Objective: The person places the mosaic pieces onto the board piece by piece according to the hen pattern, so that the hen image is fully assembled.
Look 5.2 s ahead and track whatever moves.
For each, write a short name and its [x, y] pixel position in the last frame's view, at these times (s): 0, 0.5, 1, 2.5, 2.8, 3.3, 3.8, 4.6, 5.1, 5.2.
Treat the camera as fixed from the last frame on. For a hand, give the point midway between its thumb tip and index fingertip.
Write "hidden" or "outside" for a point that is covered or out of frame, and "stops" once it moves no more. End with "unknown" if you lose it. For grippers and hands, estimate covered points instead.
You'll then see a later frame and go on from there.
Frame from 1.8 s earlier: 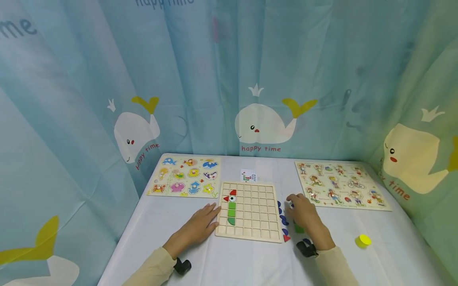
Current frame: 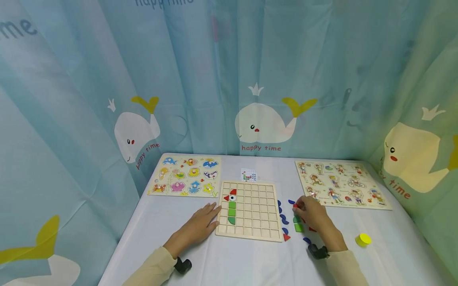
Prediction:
red quarter-circle piece: [296, 208] [297, 207] [282, 203] [240, 212] stops
red square piece: [306, 218] [306, 218] [306, 218] [306, 218] [306, 218] [306, 218] [302, 215] [297, 211] [291, 209] [288, 208]
right hand: [304, 208] [305, 210] [289, 206] [248, 214] [248, 214] [254, 215] [299, 213] [307, 212] [300, 209] [297, 208]

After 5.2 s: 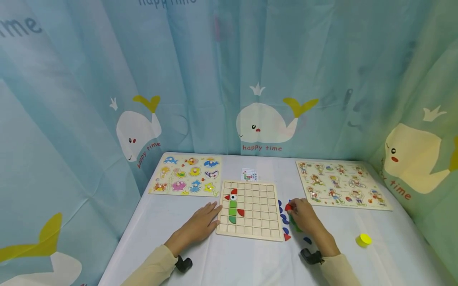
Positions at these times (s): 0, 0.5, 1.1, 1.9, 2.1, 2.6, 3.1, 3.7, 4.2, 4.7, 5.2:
red square piece: [289, 207] [264, 207] [256, 212] [248, 213] stops
red quarter-circle piece: [314, 227] [314, 227] [314, 227] [314, 227] [314, 227] [314, 227] [315, 227] [312, 226] [313, 226] [308, 217] [266, 212]
right hand: [298, 208] [272, 208] [264, 212] [257, 214] [257, 216] [273, 217] [316, 225] [319, 227] [319, 228] [312, 219] [273, 214]

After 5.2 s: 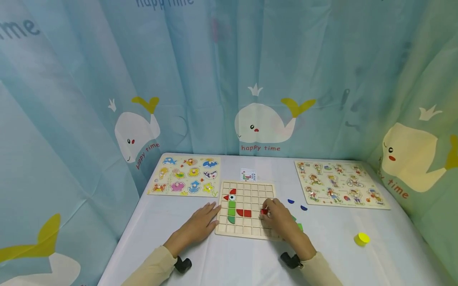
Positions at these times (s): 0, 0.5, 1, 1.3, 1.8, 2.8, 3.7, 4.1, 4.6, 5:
red quarter-circle piece: [265, 211] [255, 213] stops
light green square piece: [300, 226] [300, 226] [300, 226] [300, 226] [300, 225] [299, 221] [282, 211] [248, 216] [239, 219] [239, 220]
right hand: [272, 214] [263, 217] [265, 216] [265, 217] [289, 213] [308, 223] [290, 214] [257, 218] [248, 220] [248, 223]

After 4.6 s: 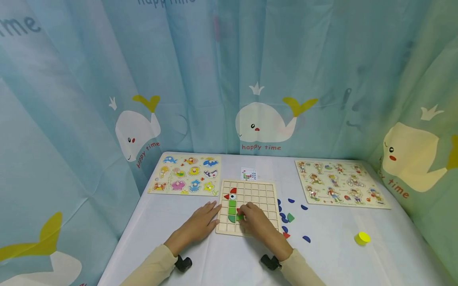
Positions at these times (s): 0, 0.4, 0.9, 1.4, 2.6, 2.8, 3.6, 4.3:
dark green quarter-circle piece: [291, 218] [291, 218] [291, 218] hidden [294, 215] [297, 214] [261, 214] [248, 219]
right hand: [249, 220] [249, 222] [251, 221] [293, 213] [301, 217] [302, 217] [268, 217] [256, 223]

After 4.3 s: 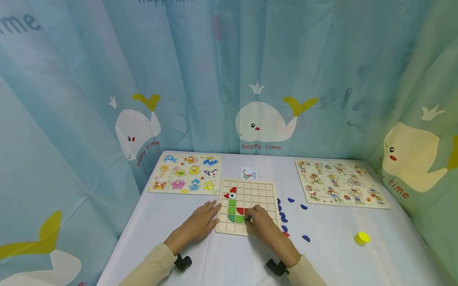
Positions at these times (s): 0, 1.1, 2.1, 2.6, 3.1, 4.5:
red triangle piece: [286, 234] hidden [290, 234] [288, 235] [289, 231] [239, 228]
right hand: [256, 222] [285, 228] [298, 234] [298, 236] [296, 231] [248, 230]

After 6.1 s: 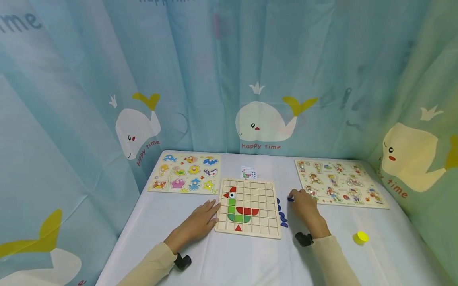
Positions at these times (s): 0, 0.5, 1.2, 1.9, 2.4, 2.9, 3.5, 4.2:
blue semicircle piece: [290, 199] [288, 199] [289, 199] [272, 199] [257, 204] stops
right hand: [299, 201] [297, 202] [297, 201] [279, 201] [264, 206] [265, 206] [263, 205] [289, 197]

